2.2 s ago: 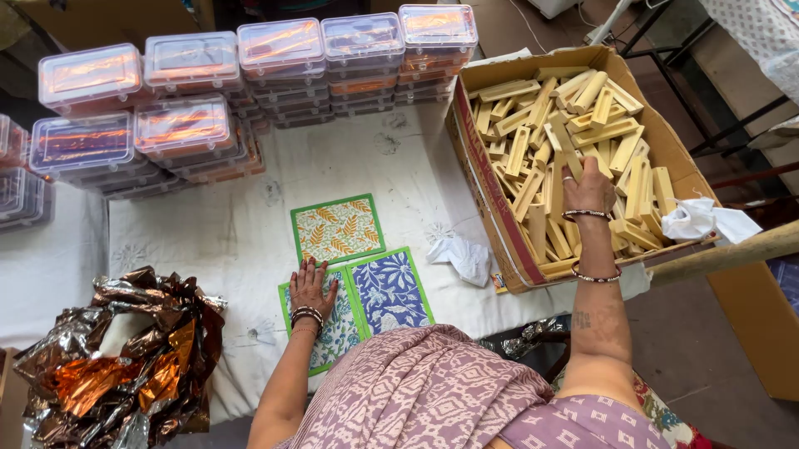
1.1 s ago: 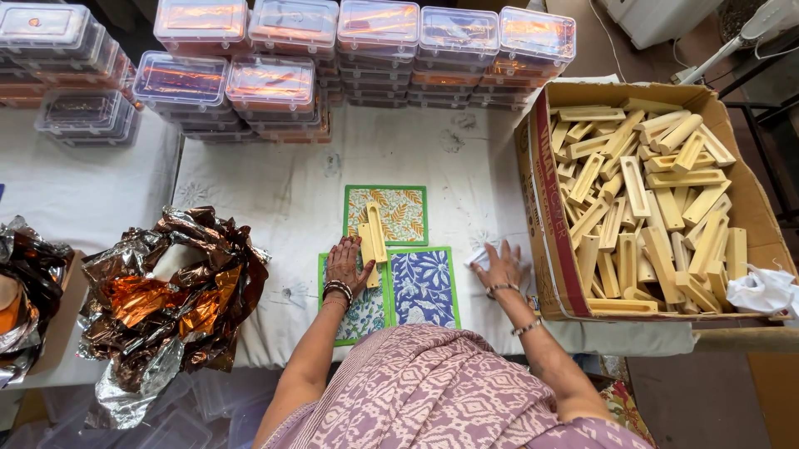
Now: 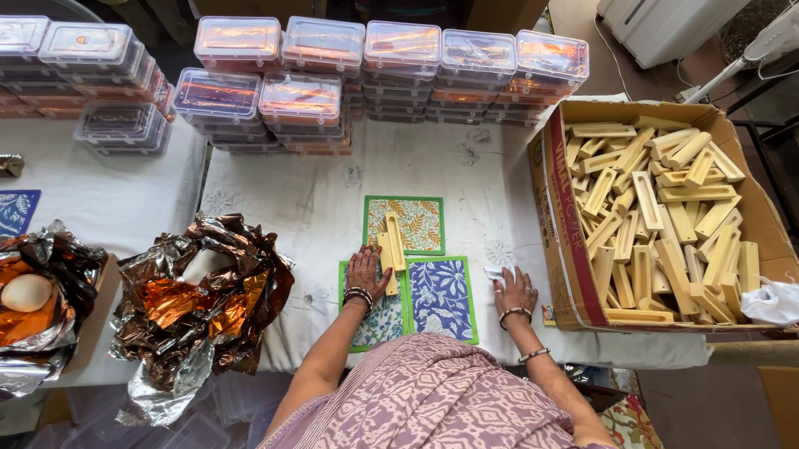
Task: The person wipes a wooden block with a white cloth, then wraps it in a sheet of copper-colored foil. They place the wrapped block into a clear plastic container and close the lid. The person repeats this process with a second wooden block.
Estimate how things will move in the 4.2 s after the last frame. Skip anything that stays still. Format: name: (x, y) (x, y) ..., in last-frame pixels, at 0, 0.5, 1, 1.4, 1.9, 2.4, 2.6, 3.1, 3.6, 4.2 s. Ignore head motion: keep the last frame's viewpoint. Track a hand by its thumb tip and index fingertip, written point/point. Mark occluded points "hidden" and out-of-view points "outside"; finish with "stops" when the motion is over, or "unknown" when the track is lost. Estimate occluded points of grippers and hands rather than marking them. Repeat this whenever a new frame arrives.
slotted wooden block: (387, 264) (385, 259) (378, 262) (374, 261) (373, 262) (367, 252) (361, 255) (403, 249) (404, 261) (404, 253)
small white cloth: (499, 274) (501, 276) (498, 281) (499, 282) (502, 281) (496, 293) (499, 302) (402, 254) (433, 245) (421, 241)
left hand: (390, 268)/(379, 245) (396, 280)/(379, 249) (377, 286)/(367, 255) (373, 283)/(366, 254) (372, 285)/(363, 253) (364, 270)/(360, 256) (361, 263)/(362, 268) (387, 242)/(402, 258) (388, 256)/(396, 274) (388, 248)/(398, 265)
right hand: (496, 283)/(505, 268) (493, 278)/(506, 274) (494, 289)/(505, 278) (494, 287)/(507, 276) (498, 278)/(512, 280) (501, 296)/(502, 277) (487, 304)/(495, 287) (411, 255)/(409, 245) (434, 235)/(433, 231) (429, 231)/(427, 220)

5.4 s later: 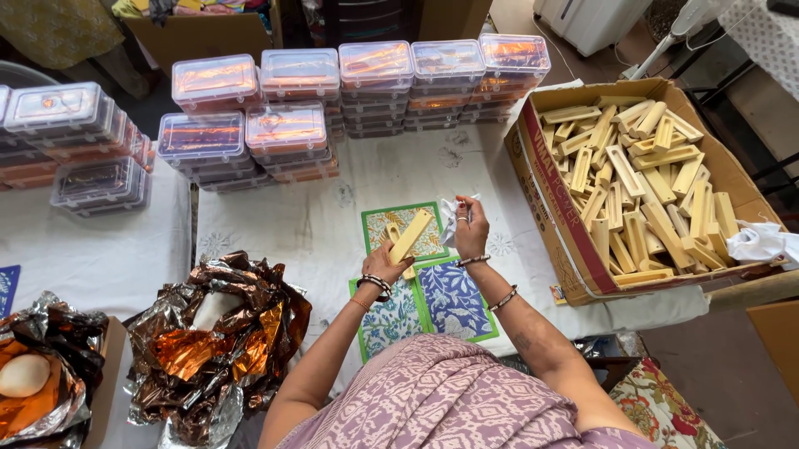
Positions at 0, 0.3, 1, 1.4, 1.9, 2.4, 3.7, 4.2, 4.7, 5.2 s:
slotted wooden block: (409, 237) (415, 231) (419, 227) (414, 221) (420, 223) (386, 238) (400, 288) stops
slotted wooden block: (399, 249) (399, 249) (399, 249) (399, 249) (399, 249) (404, 248) (400, 250) (414, 211) (412, 223) (399, 256)
small white cloth: (453, 217) (427, 215) (439, 193) (437, 184) (446, 207) (416, 272) (438, 239) (436, 231) (435, 224) (414, 261)
left hand: (417, 261)/(400, 257) (422, 248)/(409, 224) (427, 253)/(415, 232) (412, 252)/(414, 241) (419, 243)/(413, 242) (386, 246)/(383, 250) (409, 269)/(404, 248) (385, 223)/(413, 239) (403, 233)/(409, 230) (406, 265)/(398, 229)
right hand: (456, 205)/(452, 201) (415, 219)/(413, 213) (429, 193)/(432, 195) (428, 183)/(433, 187) (443, 187)/(442, 195) (403, 274)/(420, 260) (428, 246)/(426, 235) (404, 226)/(400, 218) (452, 195)/(436, 200) (407, 275)/(404, 250)

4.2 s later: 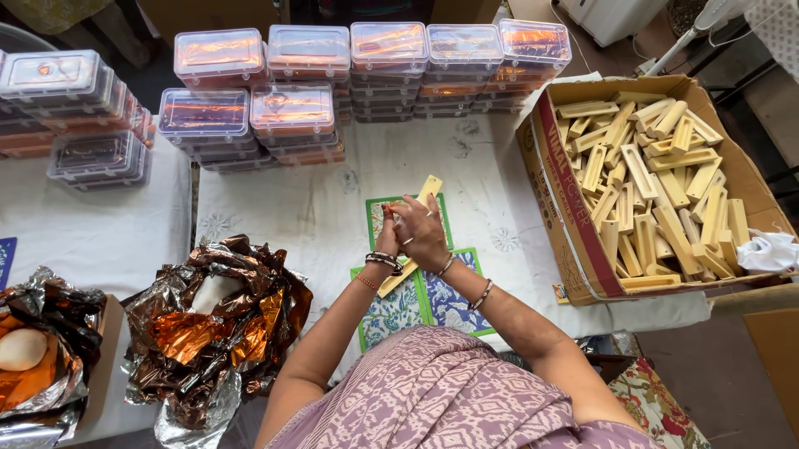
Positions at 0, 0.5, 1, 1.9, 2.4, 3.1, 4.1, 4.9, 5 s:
slotted wooden block: (398, 277) (398, 277) (398, 277) (398, 277) (404, 272) (418, 221) (414, 236) (420, 280) (421, 282)
slotted wooden block: (422, 200) (420, 214) (405, 246) (420, 246) (404, 264) (435, 213) (424, 242) (419, 274) (419, 276)
small white cloth: (439, 220) (438, 213) (415, 249) (441, 230) (479, 246) (519, 263) stops
left hand: (387, 209)/(413, 226) (404, 220)/(410, 217) (406, 252)/(400, 216) (416, 267)/(410, 253) (395, 293)/(380, 274) (427, 241)/(412, 227) (428, 256)/(412, 226) (406, 284)/(405, 265) (406, 285)/(405, 265)
right hand: (407, 213)/(404, 204) (456, 184)/(440, 188) (407, 262)/(405, 237) (413, 240)/(413, 235) (484, 249)/(496, 232) (428, 227)/(421, 224) (425, 259)/(434, 239) (432, 285)/(430, 261) (436, 287)/(431, 261)

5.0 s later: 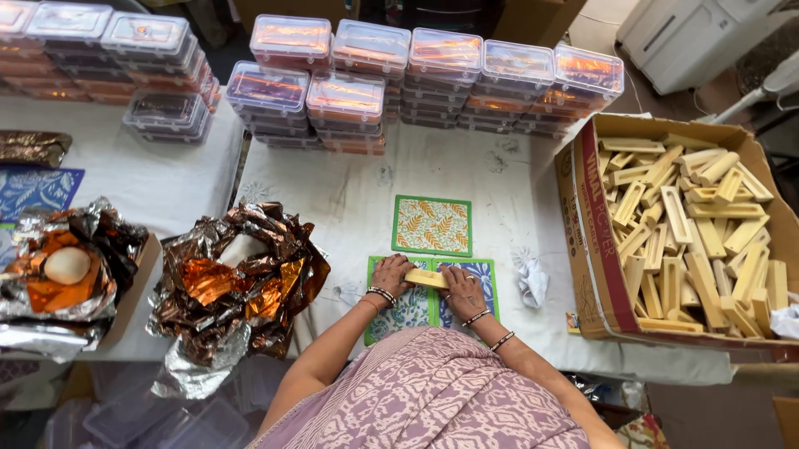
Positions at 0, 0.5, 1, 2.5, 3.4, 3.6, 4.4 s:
slotted wooden block: (426, 282) (451, 275) (458, 284) (440, 282) (466, 286) (477, 287) (477, 287)
slotted wooden block: (426, 277) (466, 275) (481, 287) (441, 278) (467, 280) (477, 281) (477, 281)
copper and silver foil sheet: hidden hidden hidden (296, 187) (431, 230) (449, 218) (485, 219)
copper foil sheet: hidden hidden hidden (300, 198) (421, 234) (416, 227) (250, 238)
left hand: (412, 285)/(415, 266) (402, 299)/(390, 268) (396, 297)/(386, 275) (290, 213)/(266, 182) (413, 236)/(407, 227) (387, 221)/(385, 218) (200, 236)/(182, 241)
right hand: (441, 292)/(440, 266) (456, 278)/(458, 260) (455, 284)/(452, 263) (452, 283)/(454, 259) (442, 234)/(439, 232) (461, 226)/(459, 225) (502, 225)/(504, 222)

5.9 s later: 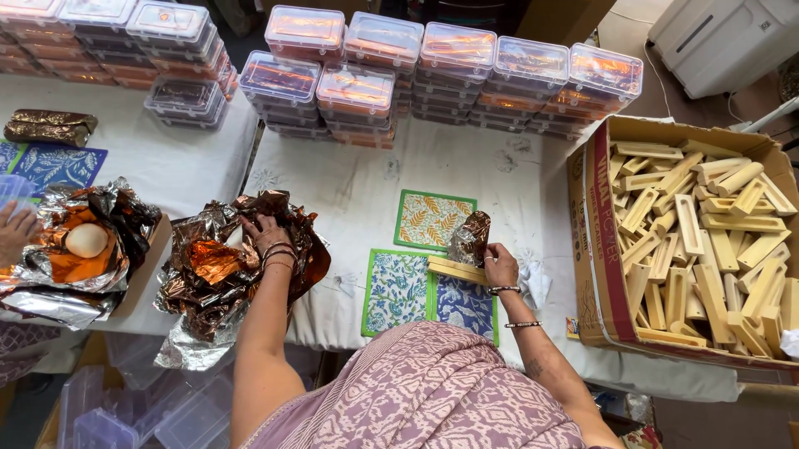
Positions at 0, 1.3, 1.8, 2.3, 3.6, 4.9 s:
slotted wooden block: (456, 273) (456, 273) (456, 273) (456, 273) (462, 258) (436, 242)
slotted wooden block: (457, 266) (457, 266) (457, 266) (457, 266) (463, 252) (436, 235)
copper and silver foil sheet: (469, 238) (444, 233) (444, 226) (448, 251) (406, 220) (443, 223)
copper foil sheet: (277, 227) (269, 244) stops
left hand: (279, 237)/(273, 230) (408, 229)/(415, 219) (420, 233)/(417, 230) (408, 244)/(412, 230) (384, 237)/(378, 230) (411, 254)/(412, 234)
right hand: (487, 248)/(488, 246) (468, 230)/(465, 230) (452, 236)/(490, 206) (503, 209)/(501, 208) (459, 278)/(469, 252) (444, 265)/(441, 241)

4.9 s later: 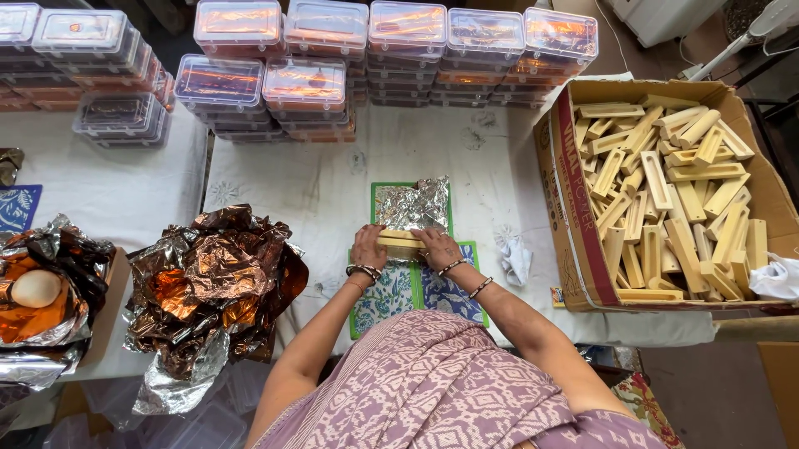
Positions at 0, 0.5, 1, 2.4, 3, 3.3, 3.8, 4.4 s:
left hand: (384, 245)/(383, 225) (398, 265)/(398, 245) (392, 249)/(391, 243) (399, 240)/(403, 226) (392, 232)/(396, 219) (392, 227)/(392, 219) (387, 234)/(391, 216) (390, 224)/(384, 215)
right hand: (419, 251)/(413, 228) (422, 251)/(412, 230) (425, 251)/(413, 230) (432, 227)/(431, 225) (447, 218)/(446, 215) (444, 212)/(442, 204) (428, 230)/(419, 215) (427, 225)/(424, 218)

